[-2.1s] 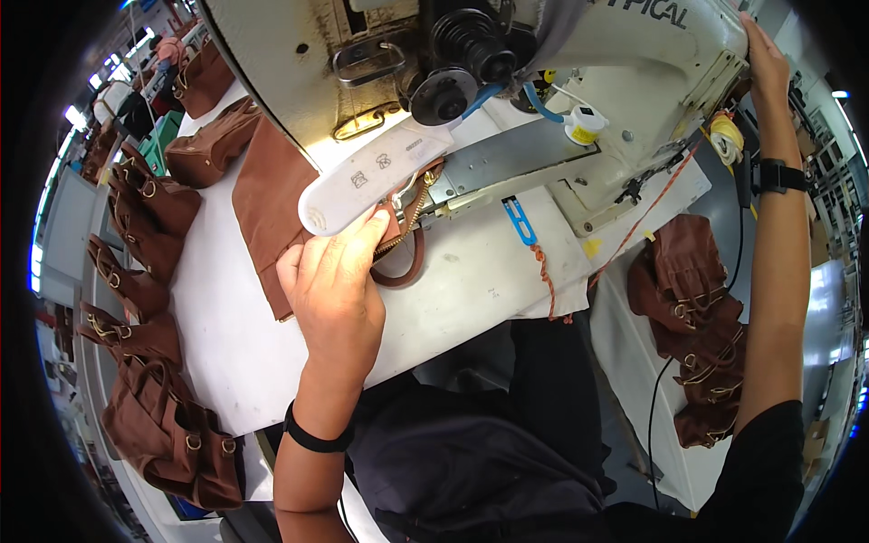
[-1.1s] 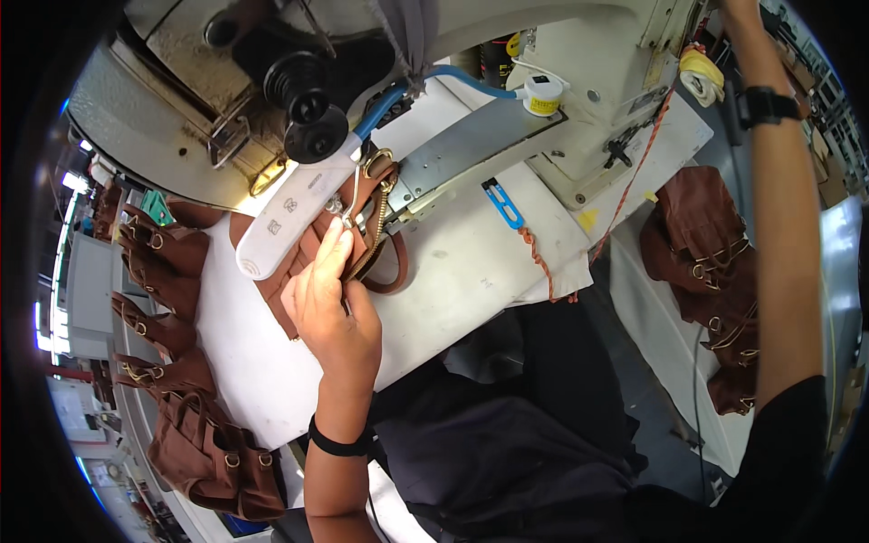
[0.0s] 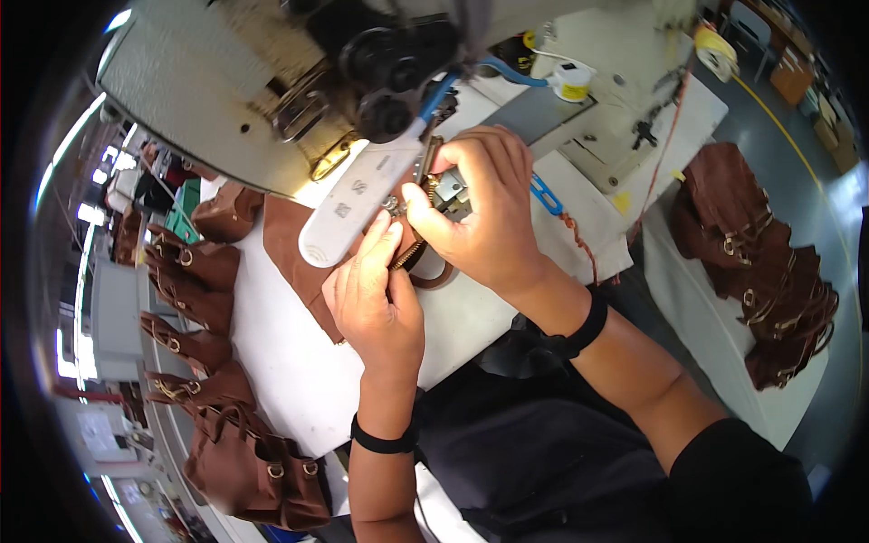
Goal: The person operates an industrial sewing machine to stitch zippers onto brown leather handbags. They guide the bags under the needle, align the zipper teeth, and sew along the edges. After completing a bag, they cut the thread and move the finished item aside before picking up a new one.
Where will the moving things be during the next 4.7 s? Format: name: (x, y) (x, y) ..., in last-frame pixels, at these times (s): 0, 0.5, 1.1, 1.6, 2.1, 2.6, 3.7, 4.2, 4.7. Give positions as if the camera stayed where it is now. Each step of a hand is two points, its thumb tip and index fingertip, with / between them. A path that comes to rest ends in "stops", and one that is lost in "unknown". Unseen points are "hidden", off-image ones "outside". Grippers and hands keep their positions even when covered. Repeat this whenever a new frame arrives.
brown leather handbag with zipper: (306, 258) (339, 254) (334, 266) (322, 279) (344, 249) (337, 257) (296, 268) (290, 259) (289, 257)
left hand: (388, 269)/(395, 229) (388, 270)/(383, 229) (391, 271)/(391, 235) (390, 268)/(387, 232) (391, 264)/(393, 240) (395, 261)/(398, 240) (394, 252)/(396, 231) (391, 250)/(392, 235) (382, 252)/(387, 237)
right hand: (418, 192)/(440, 169) (413, 239)/(406, 267) (411, 242)/(408, 256) (408, 233)/(405, 249) (423, 217)/(415, 244) (417, 224)/(410, 251) (416, 209)/(439, 244) (410, 190)/(410, 204) (412, 196)/(409, 198)

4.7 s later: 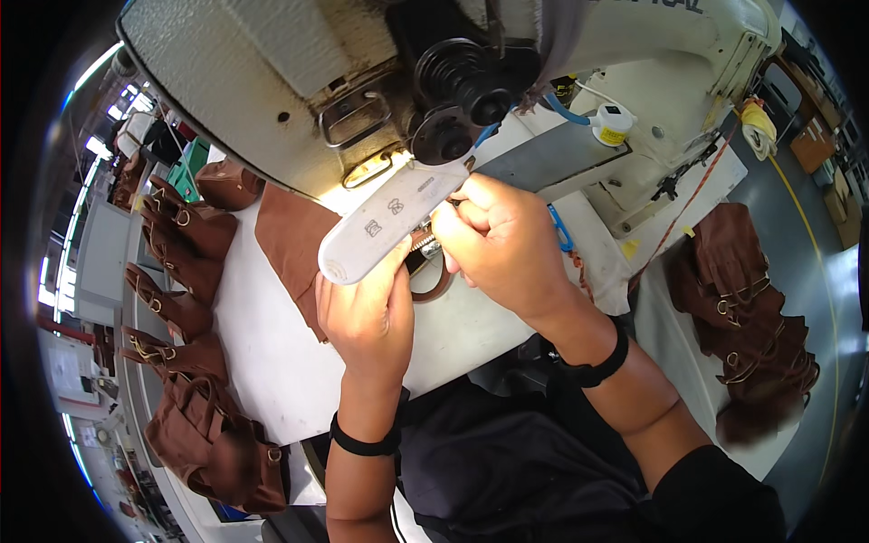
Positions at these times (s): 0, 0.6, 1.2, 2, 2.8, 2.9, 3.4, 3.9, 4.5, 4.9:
brown leather handbag with zipper: (296, 244) (297, 243) (300, 238) (301, 252) (354, 315) (381, 368) (406, 373) stops
left hand: (393, 258)/(402, 244) (392, 254)/(402, 243) (388, 251)/(398, 239) (387, 245)/(396, 231) (369, 222)/(368, 197) (377, 239)/(374, 219) (391, 231)/(385, 247) (393, 236)/(396, 233) (390, 236)/(403, 221) (400, 218)/(411, 200)
right hand: (436, 208)/(432, 209) (436, 203)/(436, 218) (436, 203)/(439, 220) (432, 197)/(434, 213) (428, 191)/(429, 214) (432, 193)/(437, 219) (497, 245)/(477, 245) (461, 320)/(447, 311) (466, 315)/(456, 321) (461, 313)/(468, 334)

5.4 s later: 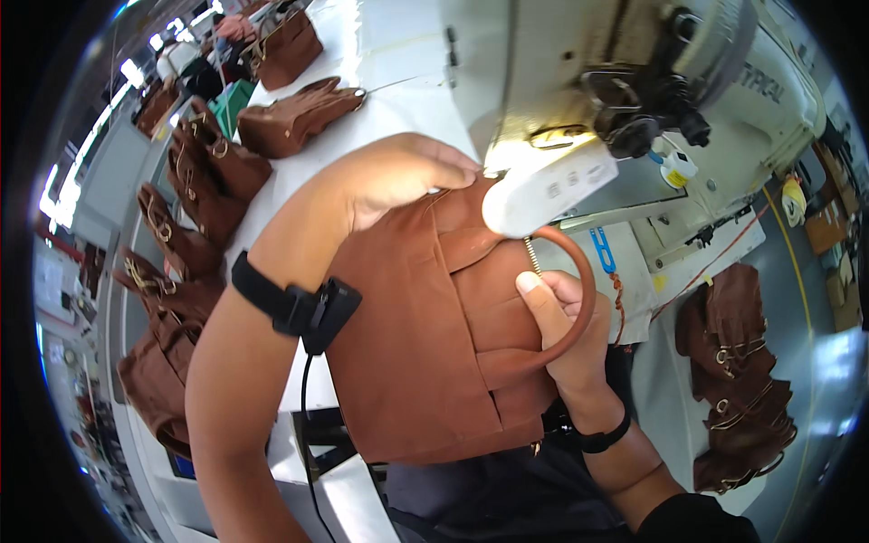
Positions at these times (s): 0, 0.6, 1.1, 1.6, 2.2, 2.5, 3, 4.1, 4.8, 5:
brown leather handbag with zipper: (432, 326) (442, 332) (460, 358) (468, 345) (476, 343) (464, 339) (472, 348) (474, 298) (473, 289) (474, 279)
left hand: (468, 178)/(478, 176) (460, 161)/(447, 154) (524, 408)/(532, 395) (513, 395)/(533, 399) (515, 396)/(530, 400) (517, 402)/(530, 406) (550, 331)/(584, 300) (548, 436)/(496, 327) (541, 380)/(492, 274) (540, 378)/(491, 273)
right hand: (521, 278)/(515, 292) (549, 345)/(536, 357) (547, 368)/(543, 393) (545, 379)/(533, 401) (537, 372)/(533, 394) (532, 380)/(528, 403) (534, 388)/(534, 414) (542, 401)/(543, 430) (537, 338)/(540, 374) (534, 339)/(540, 373)

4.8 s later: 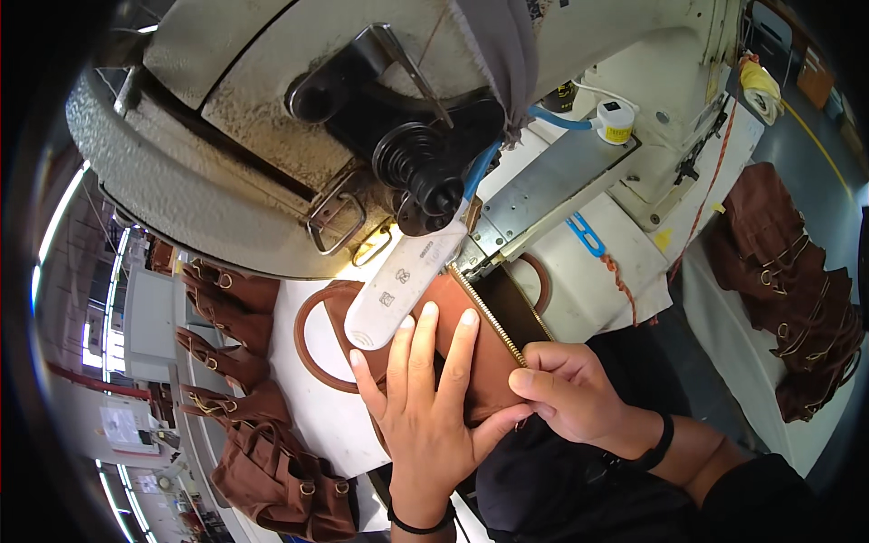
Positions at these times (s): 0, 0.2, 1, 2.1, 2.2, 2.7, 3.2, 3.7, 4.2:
brown leather handbag with zipper: (441, 346) (440, 336) (406, 338) (378, 297) (373, 296) (352, 311) (348, 318) (346, 310) (349, 322)
left hand: (535, 406)/(458, 323) (534, 404)/(458, 322) (507, 369)/(466, 313) (486, 310)/(449, 277) (472, 310)/(444, 280) (441, 316)/(446, 296) (437, 308)/(443, 293) (429, 287)/(429, 276) (424, 286)/(426, 272)
right hand: (515, 371)/(535, 399) (513, 372)/(535, 398) (491, 345)/(512, 372) (476, 267)/(464, 285) (481, 272)/(473, 288) (470, 281)/(466, 303) (466, 281)/(459, 302) (482, 251)/(474, 258) (455, 241)/(462, 264)

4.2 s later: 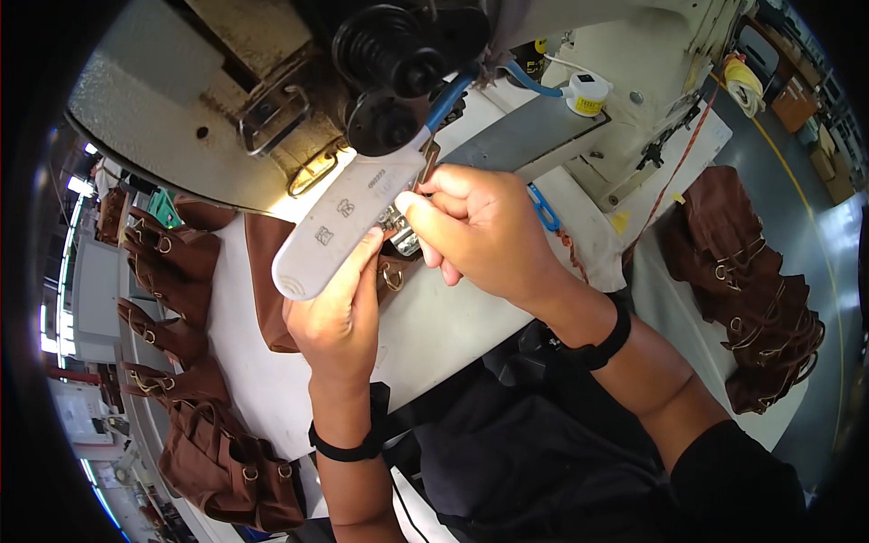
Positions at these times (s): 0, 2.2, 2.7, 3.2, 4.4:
brown leather handbag with zipper: (285, 285) (305, 284) (278, 261) (280, 267) (286, 276)

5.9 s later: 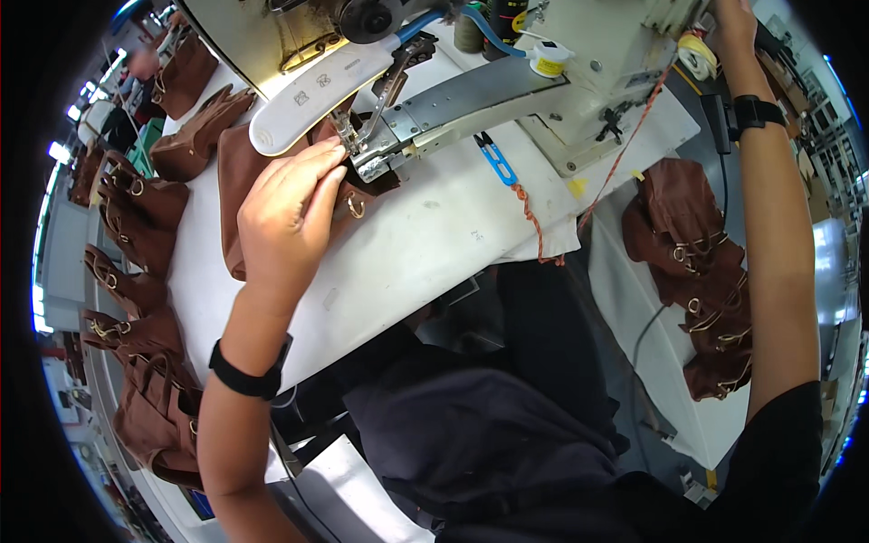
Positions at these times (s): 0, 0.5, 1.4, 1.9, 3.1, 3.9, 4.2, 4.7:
brown leather handbag with zipper: (255, 183) (283, 228) (374, 317) (372, 311) (370, 295) (371, 286) stops
sewing machine handwheel: (714, 11) hidden hidden hidden outside stops
left hand: (333, 173)/(338, 152) (317, 136)/(322, 132) (302, 185)/(311, 190) (327, 181)/(335, 192) (362, 192)/(366, 141) (371, 187)/(367, 110) (367, 193)/(366, 112) (362, 191)/(363, 110)
right hand: outside (335, 241)/(341, 187) (377, 190)/(368, 209) (380, 197)/(356, 190) (394, 157)/(400, 149) (395, 144)/(380, 117) (388, 150)/(382, 121) (389, 148)/(385, 133)

